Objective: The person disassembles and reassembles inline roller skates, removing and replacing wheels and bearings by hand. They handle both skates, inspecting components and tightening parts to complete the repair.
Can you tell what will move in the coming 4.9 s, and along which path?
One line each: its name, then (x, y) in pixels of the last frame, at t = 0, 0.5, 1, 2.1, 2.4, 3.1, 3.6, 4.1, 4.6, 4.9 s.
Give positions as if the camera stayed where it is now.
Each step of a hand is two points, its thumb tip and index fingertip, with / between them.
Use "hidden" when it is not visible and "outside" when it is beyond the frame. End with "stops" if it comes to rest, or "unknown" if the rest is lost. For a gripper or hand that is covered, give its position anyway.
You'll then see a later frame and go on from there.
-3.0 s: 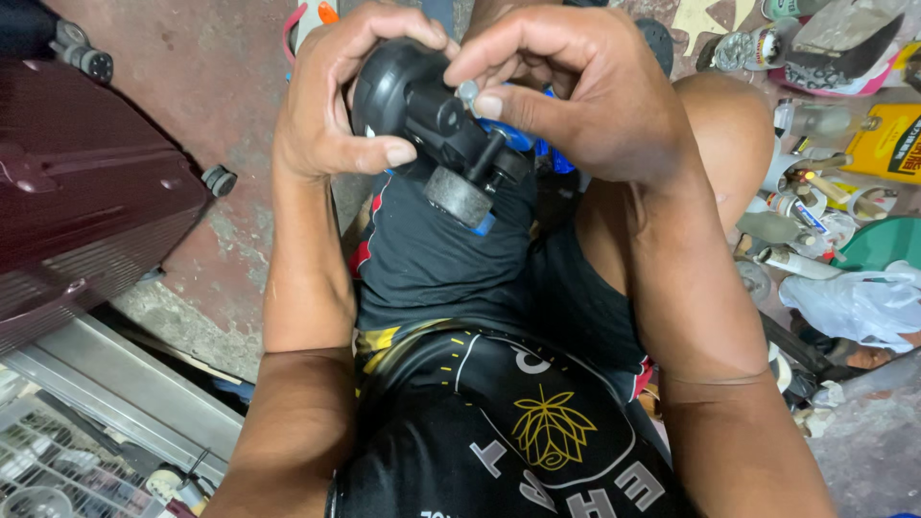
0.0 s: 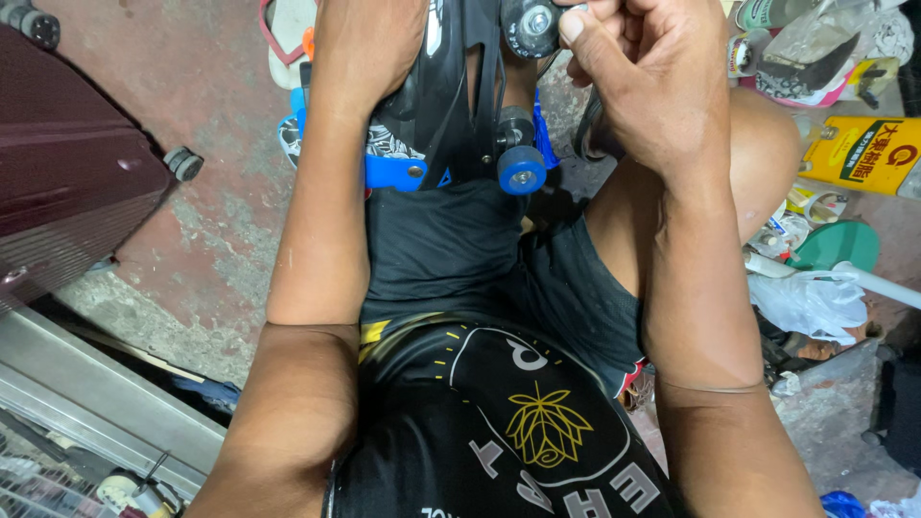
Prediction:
blue and black roller skate: hidden hidden hidden (493, 90) (481, 127) (522, 108) (643, 86) (644, 92) (642, 102) (636, 108)
silver axle bolt: hidden hidden hidden (557, 124) (532, 173) (607, 153) (742, 162) (740, 159) (756, 128) hidden
right hand: (567, 17)/(577, 25) (564, 20)/(565, 3) (597, 11)/outside (514, 184)/(506, 110) (498, 219)/(492, 156) (552, 203)/(571, 129) (645, 214)/(700, 120) (649, 207)/(688, 111) (680, 176)/(704, 82) (726, 144)/(731, 68)

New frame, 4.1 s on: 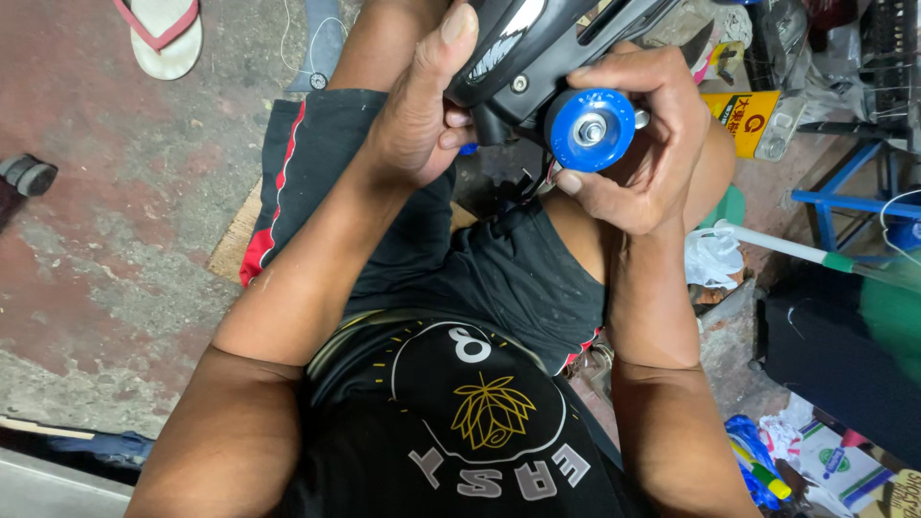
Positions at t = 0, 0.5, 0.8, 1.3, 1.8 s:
blue and black roller skate: (547, 55) (546, 64) (541, 72) (566, 62) (594, 44)
silver axle bolt: (642, 119) (653, 87) hidden hidden hidden
left hand: (458, 15)/(511, 39) (457, 16)/(512, 77) (459, 12)/(518, 66) (465, 6)/(530, 48) (492, 39)/(544, 33)
right hand: (563, 173)/(590, 74) (590, 138)/(602, 44) (628, 103)/(625, 30) (687, 71)/(649, 20) (769, 61)/(689, 15)

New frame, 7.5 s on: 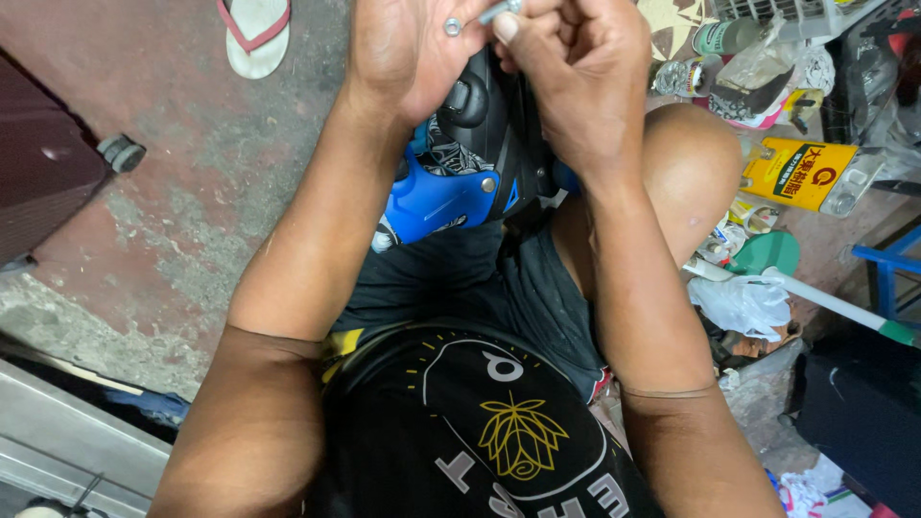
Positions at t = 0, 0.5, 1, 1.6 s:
silver axle bolt: (499, 10) (470, 23) (480, 40) (475, 18)
small silver nut: (453, 26) (458, 33) (463, 41) (463, 8)
right hand: (503, 18)/(512, 14) (478, 31)/(486, 18) (492, 49)/(490, 31) (495, 22)/(478, 44)

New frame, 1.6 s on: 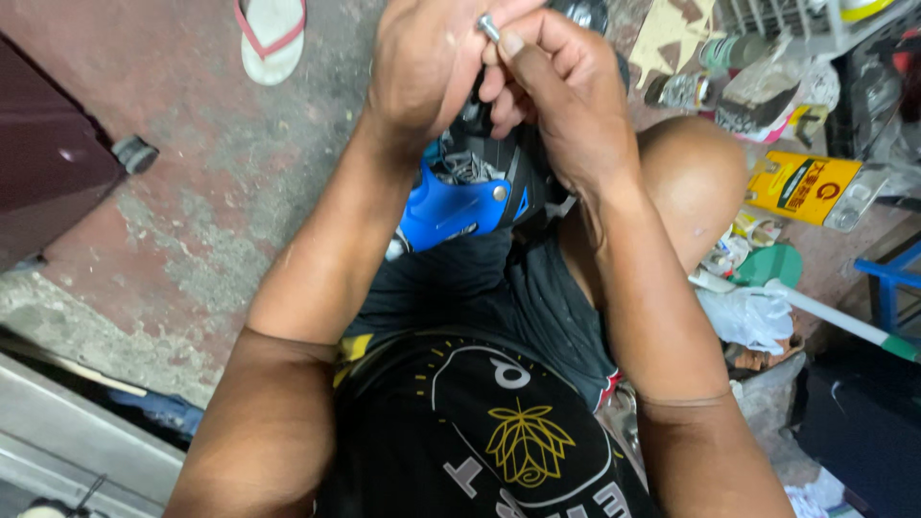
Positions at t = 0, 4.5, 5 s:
blue and black roller skate: (475, 165) (664, 180) (382, 48)
left hand: outside/(507, 29) (695, 166)/(688, 127) outside
right hand: (512, 34)/(494, 55) (670, 56)/(650, 58) unknown

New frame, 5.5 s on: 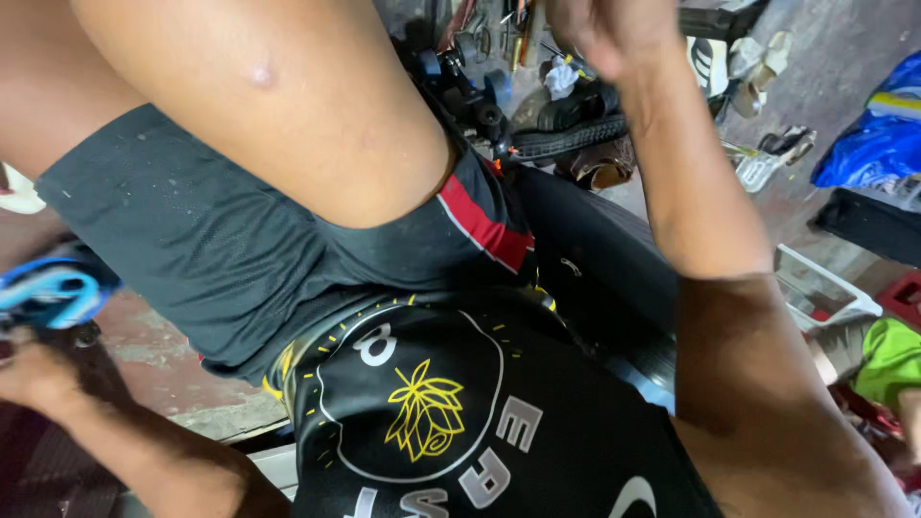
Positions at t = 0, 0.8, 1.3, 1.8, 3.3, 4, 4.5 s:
blue and black roller skate: (50, 292) (105, 289) stops
blue and black roller skate: (463, 98) (492, 90) outside outside outside outside outside
left hand: (26, 316)/outside (76, 330)/(58, 348) unknown
right hand: (537, 18)/(537, 13) (530, 94)/(531, 83) outside unknown

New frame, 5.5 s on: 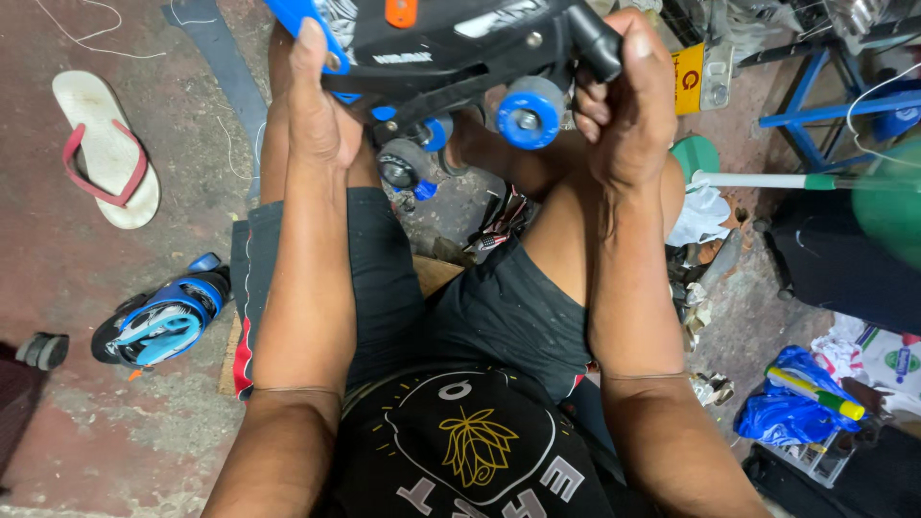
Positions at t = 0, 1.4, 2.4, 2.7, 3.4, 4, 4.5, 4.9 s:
blue and black roller skate: (446, 50) (429, 44) (436, 54) (435, 57) (466, 69) (495, 65) (495, 51) (478, 27)
left hand: (303, 33)/(329, 20) (259, 10)/outside (286, 25)/(337, 33) (293, 37)/(326, 30) (372, 61)/(397, 41) (400, 62)/(443, 63) (493, 127)/(424, 68) (502, 138)/(402, 58)
right hand: (649, 29)/(601, 53) (609, 6)/(574, 40) outside/(585, 33) outside/(593, 61) outside/(625, 50) (670, 2)/(625, 30) (746, 15)/outside (754, 3)/outside

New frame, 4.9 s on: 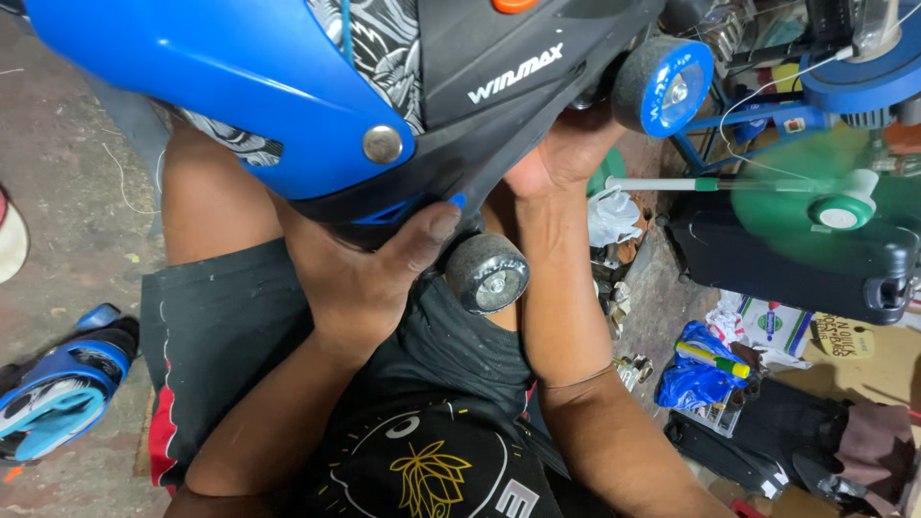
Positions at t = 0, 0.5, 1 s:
blue and black roller skate: (410, 101) (383, 96) (385, 111)
left hand: (447, 218)/(339, 137) (453, 223)/(341, 133) (410, 271)/(310, 145)
right hand: (642, 82)/(566, 15) (631, 61)/(560, 13) (623, 57)/(564, 13)

